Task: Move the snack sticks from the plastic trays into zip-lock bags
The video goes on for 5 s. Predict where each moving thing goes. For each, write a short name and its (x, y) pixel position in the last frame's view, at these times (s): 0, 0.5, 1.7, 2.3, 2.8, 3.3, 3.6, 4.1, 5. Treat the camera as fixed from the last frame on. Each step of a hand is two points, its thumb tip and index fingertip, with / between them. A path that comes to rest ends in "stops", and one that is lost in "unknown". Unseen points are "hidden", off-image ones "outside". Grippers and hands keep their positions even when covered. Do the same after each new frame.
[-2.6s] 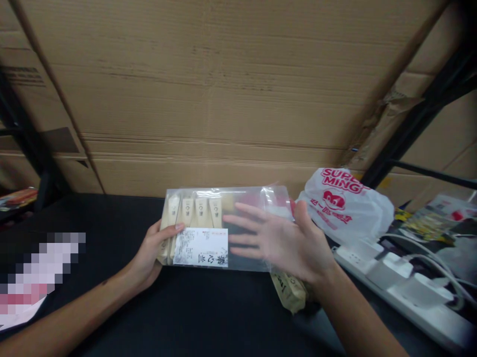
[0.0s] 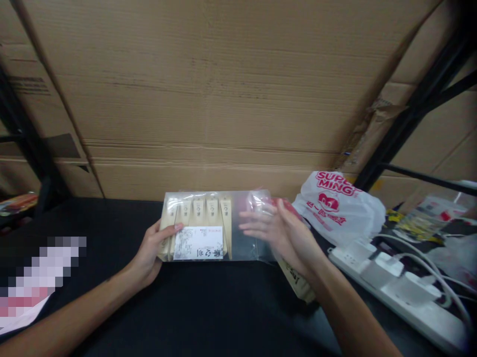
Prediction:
clear zip-lock bag for beige packets: (218, 226) (212, 221) (219, 227) (214, 225) (215, 226) (216, 227) (217, 229) (215, 226) (211, 216)
beige snack packet: (226, 223) (222, 219) (225, 220) (223, 219) (223, 220) (225, 223) (227, 224) (224, 222) (216, 208)
beige snack packet: (292, 272) (289, 260) (232, 237) (232, 236) (233, 237) (234, 242) (234, 243) (234, 240) hidden
beige snack packet: hidden hidden (288, 257) (281, 237) (238, 220) (237, 222) (240, 223) (237, 218) (229, 206)
beige snack packet: hidden hidden hidden (309, 268) (309, 268) (295, 256) (267, 227) (247, 235) hidden
beige snack packet: hidden hidden hidden hidden hidden hidden hidden (296, 244) (244, 207)
left hand: (187, 227)/(184, 218) (183, 226)/(180, 216) (185, 227)/(183, 218) (183, 226)/(181, 217) (184, 227)/(181, 220) (186, 228)/(183, 218) (188, 228)/(184, 216) (186, 227)/(184, 217) (178, 224)/(180, 218)
right hand: (275, 202)/(253, 207) (279, 232)/(277, 238) (277, 236)/(278, 240) (283, 214)/(288, 214) (289, 202)/(274, 202) (285, 228)/(284, 234) (280, 206)/(280, 214) (280, 224)/(283, 223) (266, 218)/(260, 210)

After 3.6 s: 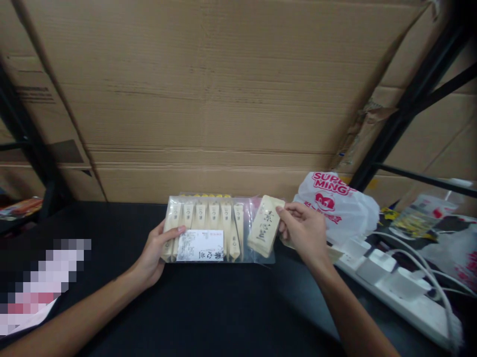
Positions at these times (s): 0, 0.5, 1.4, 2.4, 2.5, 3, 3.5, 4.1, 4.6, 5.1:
clear zip-lock bag for beige packets: (218, 229) (215, 226) (209, 217) (241, 236) (238, 236) (234, 245) (231, 247) (222, 243) (221, 243) (224, 245)
beige snack packet: (227, 224) (224, 222) (216, 209) hidden hidden hidden hidden hidden hidden hidden
beige snack packet: (239, 223) (236, 219) (229, 206) hidden hidden hidden hidden hidden hidden hidden
beige snack packet: (265, 226) (246, 234) hidden hidden hidden hidden hidden hidden hidden hidden
beige snack packet: hidden (293, 242) (243, 207) (247, 196) (246, 199) (245, 212) (245, 222) (248, 220) (247, 225) (245, 218)
left hand: (189, 229)/(186, 217) (187, 228)/(185, 219) (180, 225)/(181, 219) (209, 220)/(212, 189) (212, 213)/(221, 201) (214, 209)/(227, 203) (225, 212)/(230, 217) (228, 216)/(235, 215) (232, 214)/(239, 209) (231, 210)/(227, 216)
right hand: (278, 206)/(278, 214) (278, 223)/(281, 222) (264, 217)/(258, 210) (278, 213)/(287, 192) (277, 206)/(270, 200) (269, 211)/(262, 204) (272, 219)/(270, 217) (274, 215)/(266, 212) (280, 218)/(271, 218) (273, 228)/(267, 221)

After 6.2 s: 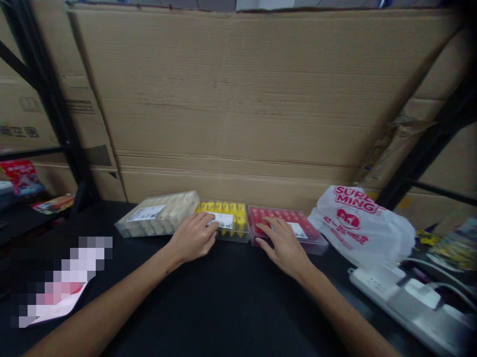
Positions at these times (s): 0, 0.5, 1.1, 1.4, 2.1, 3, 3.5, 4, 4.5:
clear zip-lock bag for yellow packets: (222, 221) (217, 218) (226, 233) (225, 231) (220, 223) (225, 221) (227, 225) (231, 234) (230, 234)
bunch of yellow snack packets: (223, 217) (218, 216) (227, 228) (226, 225) (218, 218) (221, 219) (222, 223) (226, 228) (225, 229)
left hand: (214, 234)/(217, 228) (211, 230)/(215, 214) (202, 224)/(202, 211) (202, 219)/(200, 209) (192, 214)/(194, 206) (194, 216)/(198, 209) (196, 218)/(200, 212) stops
right hand: (260, 240)/(258, 229) (262, 233)/(264, 241) (265, 231)/(261, 235) (270, 238)/(263, 234) (264, 243)/(266, 232) (274, 232)/(273, 208) (267, 239)/(262, 236) (269, 247)/(275, 208) (277, 252)/(269, 211)

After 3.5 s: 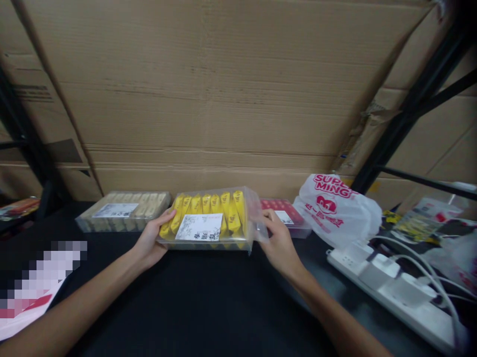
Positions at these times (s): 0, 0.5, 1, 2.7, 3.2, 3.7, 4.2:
clear zip-lock bag for yellow packets: (211, 219) (216, 228) (214, 228) (155, 227) (144, 215) (135, 205) (177, 231)
bunch of yellow snack packets: (206, 217) (210, 222) (209, 223) (232, 267) (218, 269) (212, 268) (224, 273)
left hand: (179, 215)/(184, 208) (182, 216)/(183, 204) (179, 216)/(183, 206) (143, 183)/(153, 168) unknown
right hand: (250, 230)/(247, 228) (252, 238)/(258, 199) (259, 242)/(253, 202) (253, 244)/(251, 251) (252, 247)/(250, 248) (253, 246)/(254, 247) (252, 248)/(254, 243)

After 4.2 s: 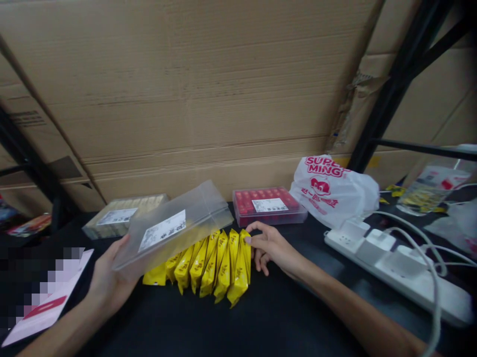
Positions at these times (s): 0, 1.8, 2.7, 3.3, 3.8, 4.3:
clear zip-lock bag for yellow packets: (173, 230) (245, 204) (177, 195) (206, 212) (237, 241) (209, 214)
bunch of yellow snack packets: (207, 263) (256, 254) (235, 253) stops
yellow snack packet: hidden hidden (204, 236) (239, 202) (198, 210) (153, 220)
left hand: (133, 240)/(145, 230) (208, 219)/(210, 210) (136, 203)/(132, 192) (154, 207)/(154, 194) (178, 223)/(185, 200) (162, 212)/(157, 191)
right hand: (243, 238)/(248, 234) (276, 264)/(276, 235) (223, 236)/(221, 241) (247, 202)/(243, 198) unknown

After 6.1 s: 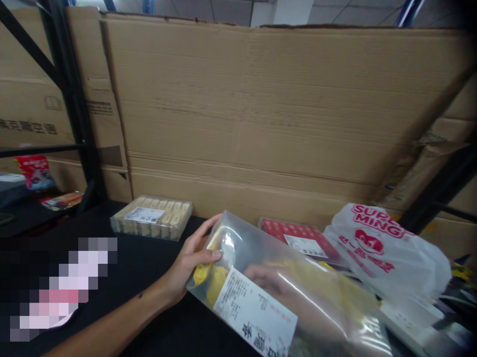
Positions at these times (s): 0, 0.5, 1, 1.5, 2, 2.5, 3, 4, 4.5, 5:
clear zip-lock bag for yellow packets: (287, 297) (286, 293) (243, 233) (221, 216) (231, 225) (235, 233) (244, 239) (249, 254) (259, 253) (278, 273)
yellow snack packet: (208, 256) (210, 262) (188, 227) (181, 218) (188, 223) (189, 225) (196, 225) (201, 237) (199, 232) (205, 243)
yellow snack packet: (220, 283) (253, 258) (196, 237) (185, 215) (193, 225) (196, 226) (201, 225) (207, 235) (205, 232) (212, 241)
yellow snack packet: hidden hidden hidden (268, 293) (333, 232) (302, 240) (256, 246) (275, 279) (254, 241) (220, 244)
left hand: (222, 253)/(223, 218) (227, 255)/(225, 219) (205, 225)/(196, 197) (195, 217)/(178, 194) (202, 221)/(191, 196) (204, 225)/(195, 199) (210, 229)/(198, 206) (214, 235)/(206, 207) (215, 235)/(208, 209) (218, 244)/(214, 214)
right hand: (249, 299)/(244, 298) (264, 253)/(255, 259) (301, 239)/(302, 230) (273, 290)/(284, 300) (347, 235)/(356, 240) (313, 234)/(322, 225) (313, 243)/(297, 236) (275, 283)/(273, 265) (264, 267)/(275, 263) unknown

